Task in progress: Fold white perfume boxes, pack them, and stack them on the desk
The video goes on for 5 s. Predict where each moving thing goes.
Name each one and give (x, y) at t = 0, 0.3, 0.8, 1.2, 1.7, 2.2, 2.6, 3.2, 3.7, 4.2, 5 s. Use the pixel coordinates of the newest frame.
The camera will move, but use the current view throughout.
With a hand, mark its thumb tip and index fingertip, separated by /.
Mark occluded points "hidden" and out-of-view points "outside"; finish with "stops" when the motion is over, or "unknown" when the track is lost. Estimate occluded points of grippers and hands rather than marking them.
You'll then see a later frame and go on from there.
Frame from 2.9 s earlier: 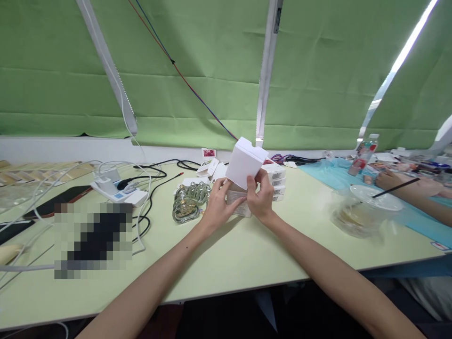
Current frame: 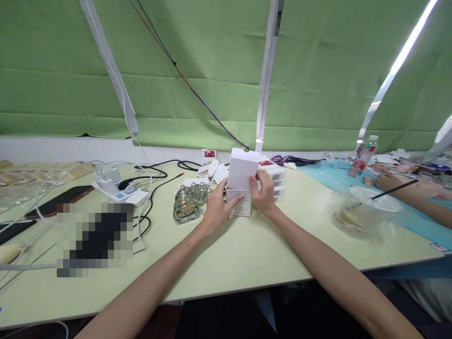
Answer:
right hand: (252, 176)/(250, 179) (251, 177)/(249, 180) (252, 177)/(249, 177) (253, 176)/(249, 177) (253, 176)/(250, 181) (254, 176)/(251, 181) (254, 177)/(250, 180) (249, 178)/(246, 182) (255, 176)/(248, 172) (256, 177)/(248, 174) (256, 175)/(251, 167)

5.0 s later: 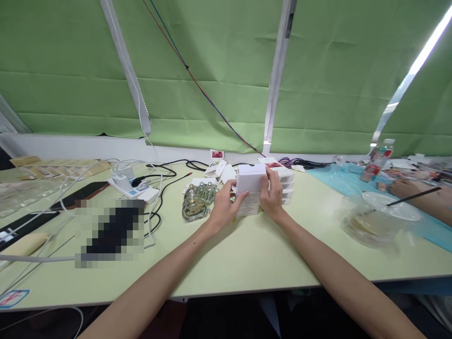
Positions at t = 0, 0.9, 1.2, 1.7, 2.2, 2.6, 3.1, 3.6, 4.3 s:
right hand: (265, 176)/(260, 168) (264, 177)/(259, 170) (263, 177)/(258, 175) (261, 179)/(256, 179) (261, 179)/(256, 178) (264, 178)/(257, 181) (266, 177)/(254, 183) (264, 177)/(254, 183) (261, 179)/(253, 188)

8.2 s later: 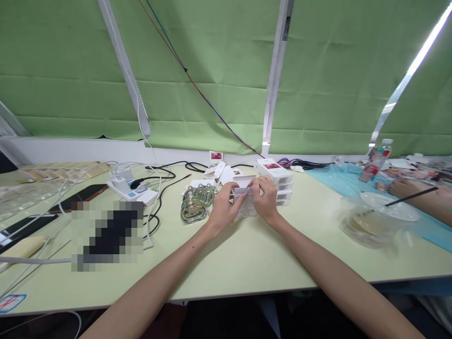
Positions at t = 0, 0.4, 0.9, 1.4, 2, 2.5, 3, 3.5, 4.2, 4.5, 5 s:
white perfume box with printed text and dark green picture: (245, 199) (245, 199) (245, 198) (244, 198) (233, 183) (233, 186) (232, 185) (233, 178) (238, 179) (239, 183) (243, 193)
left hand: (245, 193)/(240, 191) (245, 193)/(240, 191) (245, 195)/(240, 191) (246, 193)/(239, 191) (228, 179)/(220, 184) (221, 177)/(219, 181) (217, 175)/(218, 178) (225, 179)/(216, 171) (226, 187)/(225, 181) (228, 188)/(229, 185) (230, 190)/(233, 189)
right hand: (256, 181)/(250, 190) (256, 181)/(250, 191) (255, 182)/(250, 191) (256, 182)/(251, 181) (243, 187)/(246, 176) (250, 176)/(239, 189) (244, 182)/(233, 185) (246, 179)/(236, 183) (243, 187)/(248, 174) (243, 191)/(245, 178) (241, 200)/(243, 186)

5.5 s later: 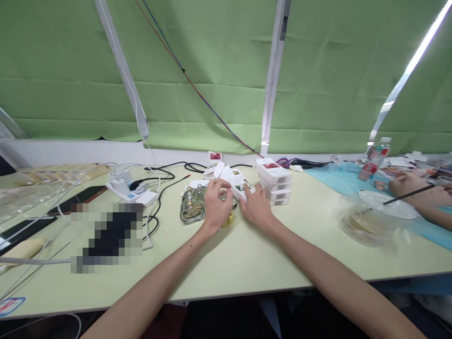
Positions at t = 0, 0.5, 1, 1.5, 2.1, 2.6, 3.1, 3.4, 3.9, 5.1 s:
left hand: (229, 190)/(233, 190) (230, 191)/(233, 190) (231, 192)/(235, 192) (233, 193)/(236, 193) (234, 194)/(238, 195) (234, 195)/(238, 196) (235, 196)/(239, 198) (235, 198)/(240, 199) (235, 198)/(240, 199) (233, 195)/(238, 196)
right hand: (243, 198)/(245, 185) (239, 202)/(246, 191) (237, 199)/(247, 191) (236, 202)/(246, 193) (235, 205)/(243, 193) (235, 207)/(239, 193) (237, 210)/(240, 193) (239, 208)/(240, 192) unknown

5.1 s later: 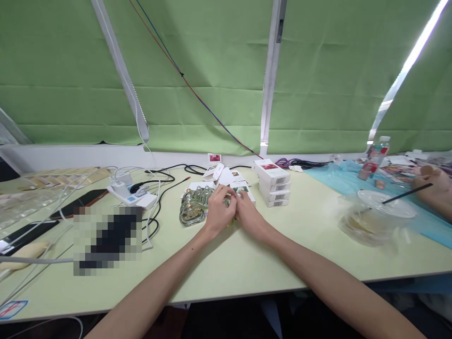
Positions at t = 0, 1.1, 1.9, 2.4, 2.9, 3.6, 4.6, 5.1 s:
white perfume box with light green picture: (229, 176) (229, 176) (229, 176) (229, 176) (229, 176) (208, 173) (209, 160) (208, 171)
left hand: (232, 196)/(236, 198) (231, 198)/(236, 199) (232, 199)/(236, 200) (236, 204)/(238, 207) (237, 206)/(239, 209) (240, 208)/(240, 212) (235, 201)/(238, 202) (220, 183)/(215, 179)
right hand: (239, 210)/(230, 196) (241, 202)/(240, 196) (240, 200)/(236, 196) (240, 186)/(234, 179) (233, 175)/(234, 176) (209, 181)/(216, 183) (231, 171)/(229, 160) (241, 192)/(239, 173)

